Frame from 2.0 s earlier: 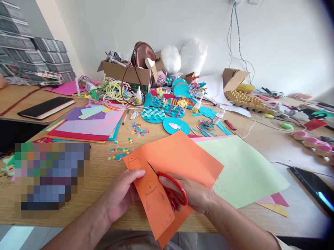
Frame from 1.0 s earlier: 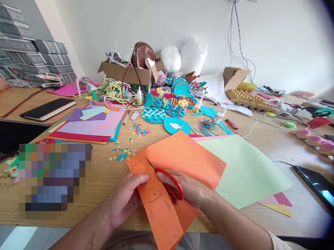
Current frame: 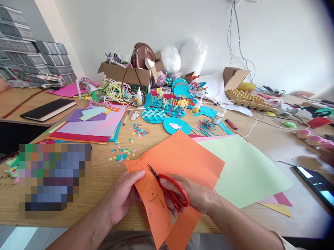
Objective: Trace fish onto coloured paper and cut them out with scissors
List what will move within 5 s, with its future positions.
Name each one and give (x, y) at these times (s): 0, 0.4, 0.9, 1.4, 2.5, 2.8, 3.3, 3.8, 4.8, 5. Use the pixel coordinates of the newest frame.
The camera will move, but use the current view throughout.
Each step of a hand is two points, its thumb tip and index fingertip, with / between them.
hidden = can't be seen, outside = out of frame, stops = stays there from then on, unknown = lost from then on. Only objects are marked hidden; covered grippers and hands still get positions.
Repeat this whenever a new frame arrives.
red-handled scissors: (166, 185) (167, 182) (165, 178) (164, 177) (163, 176) (164, 176) (163, 175) (179, 193) (208, 190) (207, 192)
large orange paper sheet: (182, 165) (182, 166) (184, 164) (183, 162) stops
orange paper strip with fish outlines: (152, 198) (150, 192) (152, 195) (150, 193) (151, 195) (152, 196) (150, 198) (153, 205) (159, 198) (159, 198)
left hand: (148, 170)/(151, 171) (148, 170)/(149, 169) (149, 172)/(156, 168) (150, 174)/(154, 169) (149, 176)/(157, 172) (149, 177)/(155, 169) (149, 179)/(155, 175) (153, 183)/(158, 178) (141, 171)/(149, 153) (142, 174)/(150, 156)
right hand: (157, 177)/(168, 201) (159, 174)/(170, 202) (157, 172)/(167, 196) (152, 170)/(164, 190) (154, 172)/(162, 190) (155, 172)/(162, 190) (154, 170)/(161, 185) (171, 192)/(176, 201) (205, 192)/(207, 196) (206, 194)/(207, 197)

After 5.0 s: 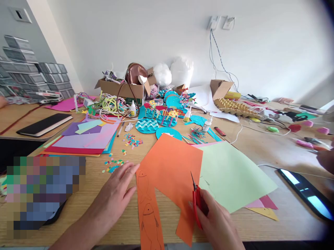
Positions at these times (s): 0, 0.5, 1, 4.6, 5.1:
large orange paper sheet: (174, 169) (174, 169) (181, 168) (84, 133) (83, 136)
left hand: (133, 184)/(141, 166) (146, 150)/(146, 144) (159, 151)/(159, 146) (73, 125)/(71, 126) (78, 114)/(77, 117)

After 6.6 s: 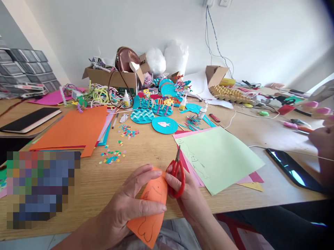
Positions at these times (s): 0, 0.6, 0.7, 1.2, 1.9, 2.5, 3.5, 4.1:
red-handled scissors: (177, 172) (175, 158) (174, 164) (171, 191) (170, 189) (170, 189) (169, 191) (172, 194)
orange paper strip with fish outlines: (150, 206) (151, 170) (146, 169) (141, 166) (140, 168) (143, 169) (146, 173) (147, 175)
left hand: (150, 208)/(166, 212) (150, 177)/(150, 175) (146, 172)/(145, 172) (141, 166)/(141, 163) (139, 166)/(144, 157) (142, 169)/(147, 160) (146, 175)/(150, 167) (147, 179)/(155, 170)
right hand: (167, 173)/(169, 175) (160, 161)/(167, 160) (162, 165)/(167, 167) (165, 188)/(175, 203) (162, 187)/(173, 200) (160, 186)/(174, 198) (160, 188)/(175, 199) (162, 191)/(177, 202)

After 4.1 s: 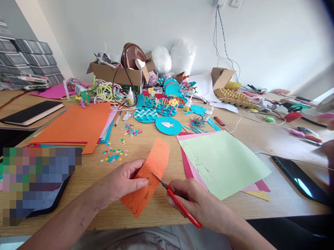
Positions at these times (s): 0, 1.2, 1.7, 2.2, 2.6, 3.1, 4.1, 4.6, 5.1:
red-handled scissors: (176, 199) (179, 199) (178, 201) (183, 208) (181, 208) (179, 208) (178, 209) (179, 210) (182, 208)
orange paper strip with fish outlines: (148, 176) (138, 184) (149, 191) (154, 195) (155, 199) (153, 201) (156, 202) (157, 203) (160, 183)
left hand: (151, 182)/(159, 172) (153, 185)/(157, 156) (152, 190)/(162, 169) (148, 195)/(166, 177) (145, 201)/(169, 183) (146, 205)/(169, 184) (149, 208)/(170, 186) (151, 210)/(172, 187) unknown
right hand: (166, 195)/(181, 207) (168, 194)/(184, 206) (171, 200)/(186, 212) (172, 206)/(188, 220) (171, 208)/(184, 223) (172, 206)/(189, 216) (171, 205)/(190, 217) (170, 208)/(188, 218) (174, 206)/(191, 216)

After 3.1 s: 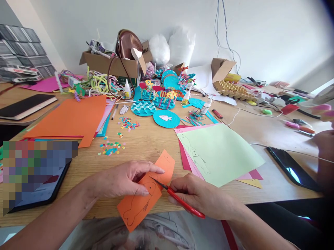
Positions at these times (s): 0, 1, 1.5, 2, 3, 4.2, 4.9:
red-handled scissors: (176, 196) (175, 197) (176, 198) (179, 196) (188, 179) (201, 174) (223, 185)
orange paper strip with fish outlines: (148, 189) (151, 190) (153, 191) (157, 172) (161, 147) (167, 141) (167, 141)
right hand: (168, 195)/(185, 203) (168, 193)/(186, 204) (167, 196)/(185, 205) (171, 194)/(188, 203) (178, 174)/(185, 187) (190, 172)/(196, 179) (207, 179)/(206, 183)

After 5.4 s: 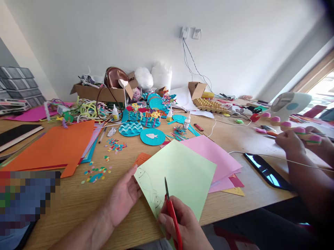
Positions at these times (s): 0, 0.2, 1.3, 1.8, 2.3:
red-handled scissors: (172, 212) (172, 211) (178, 225) (178, 241) outside
light green paper sheet with fish outlines: (177, 181) (175, 182) (165, 180) stops
left hand: (139, 168)/(146, 165) (148, 184)/(153, 179) (150, 190)/(150, 176) (153, 191)/(147, 171) (151, 188)/(147, 172)
right hand: (157, 213)/(165, 219) (157, 212)/(164, 219) (169, 224)/(170, 236) unknown

